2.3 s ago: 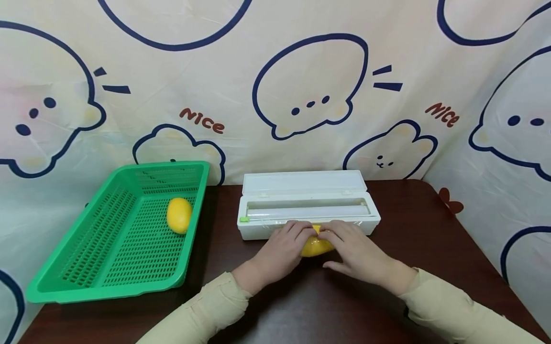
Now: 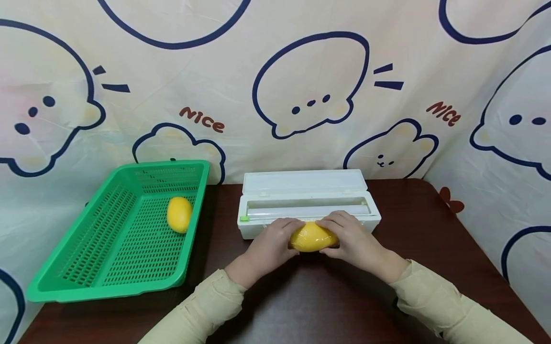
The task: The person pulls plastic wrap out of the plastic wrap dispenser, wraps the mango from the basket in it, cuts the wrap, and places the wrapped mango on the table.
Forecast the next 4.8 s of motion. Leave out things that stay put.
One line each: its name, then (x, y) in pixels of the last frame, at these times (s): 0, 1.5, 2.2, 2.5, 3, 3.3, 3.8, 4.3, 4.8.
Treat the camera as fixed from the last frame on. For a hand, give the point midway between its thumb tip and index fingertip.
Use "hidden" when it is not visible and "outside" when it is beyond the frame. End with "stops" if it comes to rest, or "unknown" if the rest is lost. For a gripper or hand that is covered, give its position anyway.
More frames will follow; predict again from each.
yellow mango: (313, 237) (312, 242) (313, 245) (313, 247) (313, 250) (312, 250) (315, 249) (314, 247) (312, 243)
left hand: (296, 238) (297, 243) (297, 246) (297, 247) (299, 250) (299, 250) (303, 255) (296, 250) (296, 245)
right hand: (313, 237) (312, 242) (313, 244) (313, 245) (313, 250) (314, 249) (313, 248) stops

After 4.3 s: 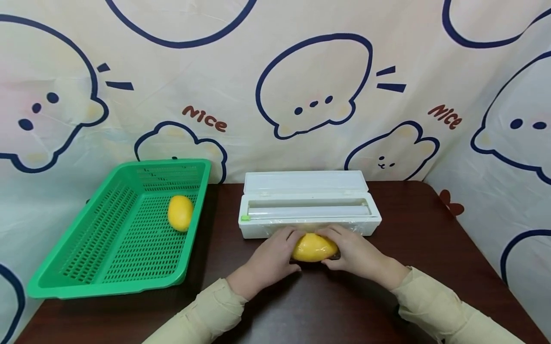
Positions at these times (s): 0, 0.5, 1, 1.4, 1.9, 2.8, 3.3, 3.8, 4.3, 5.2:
yellow mango: (314, 247) (313, 244) (315, 240) (315, 238) (313, 237) (314, 235) (313, 236) (312, 238) stops
left hand: (297, 251) (296, 245) (303, 244) (299, 237) (299, 239) (294, 230) (293, 234) (293, 238) stops
right hand: (314, 246) (313, 244) (313, 240) (313, 239) (315, 237) (317, 236) (317, 235) (316, 237) stops

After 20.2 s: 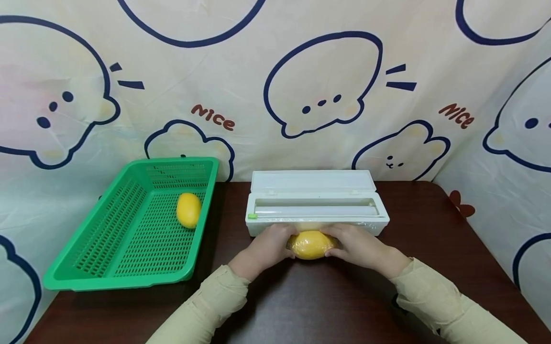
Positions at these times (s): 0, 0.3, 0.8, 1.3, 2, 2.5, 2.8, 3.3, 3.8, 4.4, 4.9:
clear plastic wrap sheet: (312, 240) (312, 241) (309, 241) (309, 244) (310, 247) (312, 253) (313, 251) (290, 260) stops
left hand: (291, 247) (292, 250) (293, 248) (291, 246) (285, 231) (259, 212) (257, 213) (258, 218) stops
right hand: (317, 242) (317, 241) (316, 244) (318, 244) (320, 243) (320, 243) (320, 243) (303, 231) (249, 219) (256, 218) (255, 219)

